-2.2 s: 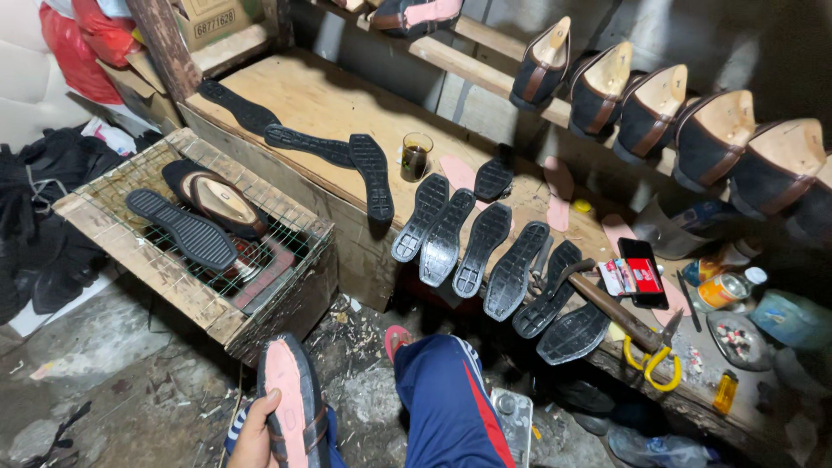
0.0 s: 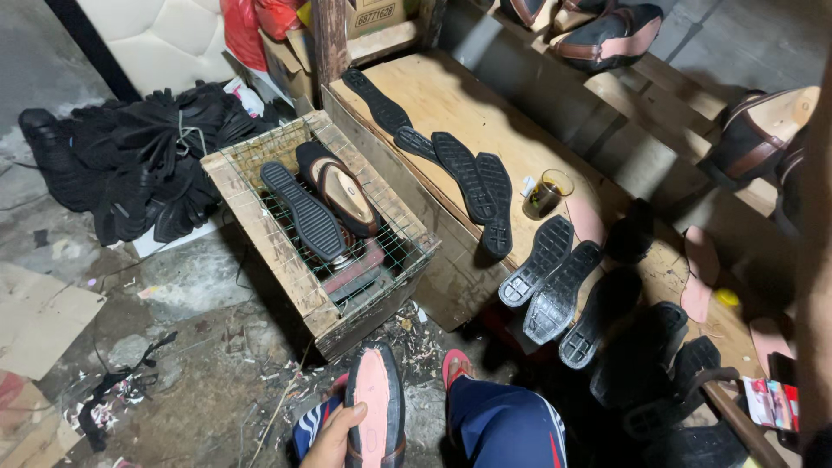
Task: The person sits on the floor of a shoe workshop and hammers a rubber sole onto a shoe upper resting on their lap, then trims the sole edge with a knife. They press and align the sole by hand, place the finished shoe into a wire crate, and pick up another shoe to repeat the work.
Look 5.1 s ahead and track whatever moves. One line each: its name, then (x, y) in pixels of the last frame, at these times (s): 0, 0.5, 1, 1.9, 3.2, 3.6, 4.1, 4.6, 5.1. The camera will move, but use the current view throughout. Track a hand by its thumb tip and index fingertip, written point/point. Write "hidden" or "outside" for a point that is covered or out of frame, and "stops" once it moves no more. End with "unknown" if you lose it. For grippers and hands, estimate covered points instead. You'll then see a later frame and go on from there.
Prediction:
black shoe with brown strap and pink underside: (374, 407) (377, 409) (374, 442) (388, 410) (356, 365) (362, 392) (333, 425) outside outside
black strapped shoe on a wooden last: (339, 190) (339, 190) (339, 190) (339, 190) (332, 174) (332, 177) (340, 187) stops
black ribbed rubber sole: (303, 209) (303, 209) (303, 209) (303, 209) (303, 209) (303, 209) (306, 289) outside outside
left hand: (362, 399)/(383, 384) (365, 403)/(383, 387) (364, 409)/(386, 402) outside/(473, 432) (295, 407)/(348, 386) (305, 433)/(358, 423) outside/(349, 454) outside outside

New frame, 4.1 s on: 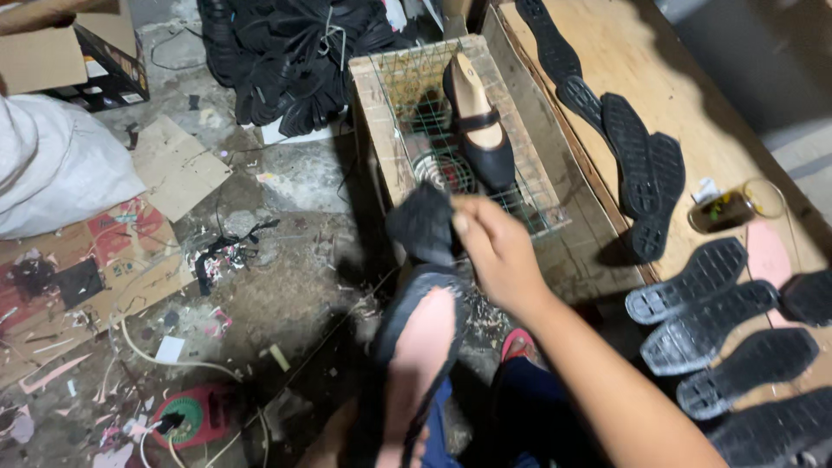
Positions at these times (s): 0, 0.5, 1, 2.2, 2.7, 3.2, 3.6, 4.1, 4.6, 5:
black shoe with brown strap and pink underside: (416, 364) (356, 400) (348, 406) (255, 430) outside outside outside outside outside outside
black ribbed rubber sole: (424, 224) (434, 444) (415, 425) (415, 425) (415, 425) (415, 425) (415, 425) (443, 444) outside outside
black ribbed rubber sole: hidden outside outside (432, 137) (429, 190) stops
left hand: (363, 389)/(423, 396) (304, 431)/(376, 430) (297, 438)/(358, 429) (272, 417)/(307, 405) (283, 416)/(307, 404) outside/(299, 462) outside/(266, 418) outside/(319, 395) (355, 456)/(362, 400) (337, 440)/(359, 378)
right hand: (462, 222)/(454, 211) outside/(506, 453) outside (450, 166)/(454, 164) outside unknown

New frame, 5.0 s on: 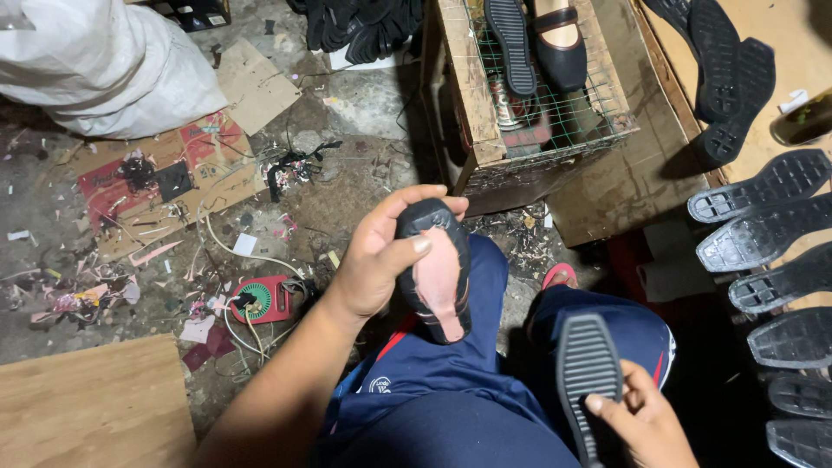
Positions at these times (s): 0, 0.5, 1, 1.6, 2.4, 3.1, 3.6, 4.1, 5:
black shoe with brown strap and pink underside: (435, 270) (449, 274) (442, 254) (438, 248) (433, 274) (416, 277) (415, 281) (403, 277) (568, 347)
black ribbed rubber sole: (589, 387) (526, 344) (460, 311) (457, 305) (448, 304) (438, 252) (427, 256) (390, 281) (558, 378)
left hand: (422, 237)/(442, 196) (441, 251)/(457, 203) (464, 284)/(460, 212) (461, 270)/(460, 214) (451, 267)/(453, 222) (389, 177)/(395, 171) (381, 182)/(386, 178) (365, 261)/(364, 234) (489, 351)/(496, 325)
right hand: (595, 399)/(595, 369) (548, 352)/(540, 332) (481, 312)/(474, 293) (476, 309)/(469, 292) (474, 317)/(463, 301) (498, 301)/(476, 289) (486, 306)/(470, 295) (453, 350)/(448, 342) (646, 420)/(655, 397)

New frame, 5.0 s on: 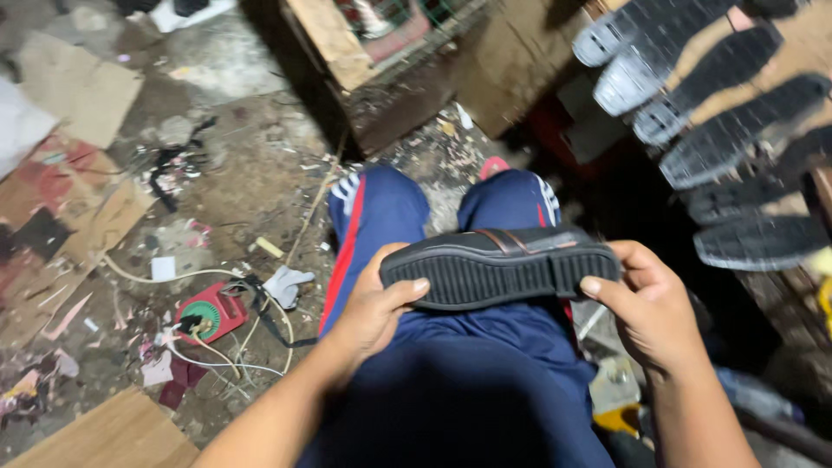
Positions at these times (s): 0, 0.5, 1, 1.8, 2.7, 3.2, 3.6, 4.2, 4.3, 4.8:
black shoe with brown strap and pink underside: (497, 243) (520, 263) (524, 258) (469, 255) (475, 261) (489, 249) (494, 234) (473, 243) (474, 243) (440, 240)
black ribbed rubber sole: (499, 276) (532, 295) (536, 290) (475, 290) (476, 291) (488, 282) (513, 259) (487, 268) (487, 268) (445, 266)
left hand: (421, 279)/(422, 250) (470, 339)/(470, 262) (495, 314)/(475, 255) (508, 186)/(530, 202) (516, 237)/(536, 210) (515, 284)/(521, 210) (518, 284)/(488, 199) (498, 284)/(482, 215) (499, 282)/(485, 218) (426, 270)/(422, 222)
right hand: (587, 281)/(590, 257) (590, 289)/(593, 262) (583, 290)/(592, 261) (517, 276)/(530, 238) (517, 282)/(533, 250) (511, 292)/(527, 257) (521, 283)/(536, 230) (497, 279)/(501, 252) (495, 280)/(502, 254) (451, 282)/(466, 239)

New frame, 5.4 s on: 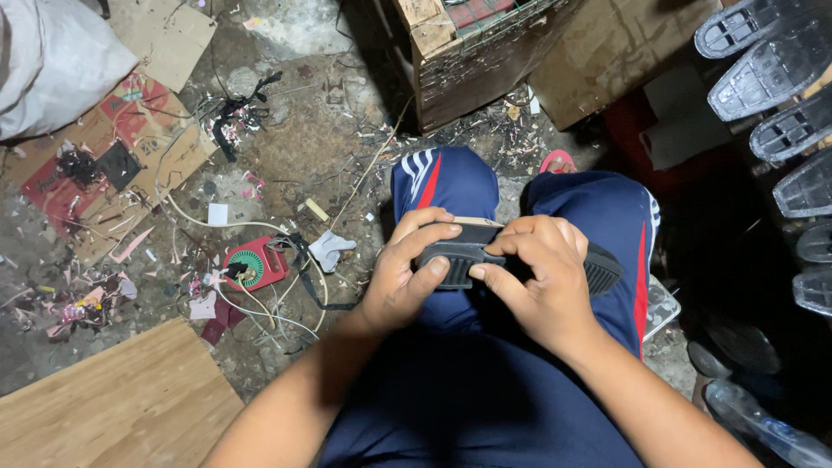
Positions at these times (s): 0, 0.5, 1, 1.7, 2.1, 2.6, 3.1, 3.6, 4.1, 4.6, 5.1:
black shoe with brown strap and pink underside: (487, 243) (490, 233) (504, 230) (500, 233) (497, 236) (494, 245) (513, 230) (530, 232) (533, 231) (530, 237) (552, 207)
black ribbed rubber sole: (507, 270) (503, 258) (513, 259) (509, 261) (516, 261) (513, 268) (516, 259) (527, 264) (531, 264) (532, 265) (574, 212)
left hand: (443, 264)/(454, 232) (435, 246)/(443, 219) (442, 244)/(450, 219) (442, 248)/(449, 221) (465, 262)/(454, 221) (461, 271)/(448, 241) (467, 256)/(453, 225) (521, 265)/(515, 216) (525, 253)/(521, 216) (522, 262)/(516, 224) (555, 239)/(559, 160)
right hand: (477, 274)/(495, 254) (494, 269)/(516, 223) (511, 252)/(527, 246) (504, 251)/(512, 227) (486, 255)/(499, 240) (482, 268)/(492, 240) (538, 262)/(550, 218) (548, 259)/(563, 240) (556, 258)/(579, 228) (566, 268)/(594, 230) (565, 300)/(646, 235)

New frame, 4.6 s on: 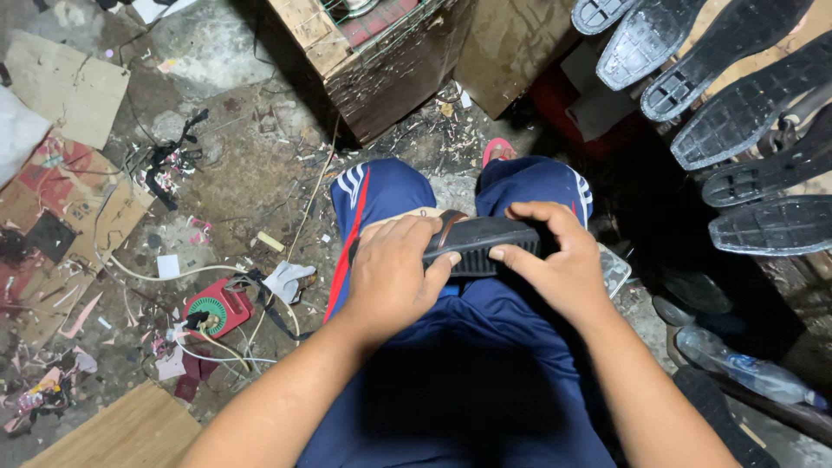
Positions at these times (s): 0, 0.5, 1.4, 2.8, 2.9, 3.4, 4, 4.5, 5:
black shoe with brown strap and pink underside: (458, 233) (464, 201) (443, 238) (459, 245) (460, 246) (459, 242) (434, 244) (430, 246) (421, 243)
black ribbed rubber sole: (465, 260) (486, 202) (438, 268) (426, 266) (426, 266) (429, 260) (430, 275) (431, 280) (419, 271)
left hand: (452, 260)/(439, 223) (471, 232)/(463, 154) (442, 278)/(434, 254) (475, 270)/(456, 240) (475, 273)/(457, 246) (474, 265)/(458, 239) (419, 270)/(413, 250) (425, 267)/(416, 247) (405, 264)/(394, 227)
right hand: (499, 256)/(519, 214) (497, 289)/(556, 212) (459, 273)/(471, 254) (484, 275)/(509, 232) (485, 280)/(507, 232) (486, 274)/(505, 228) (444, 277)/(451, 255) (443, 265)/(459, 242) (448, 267)/(458, 240)

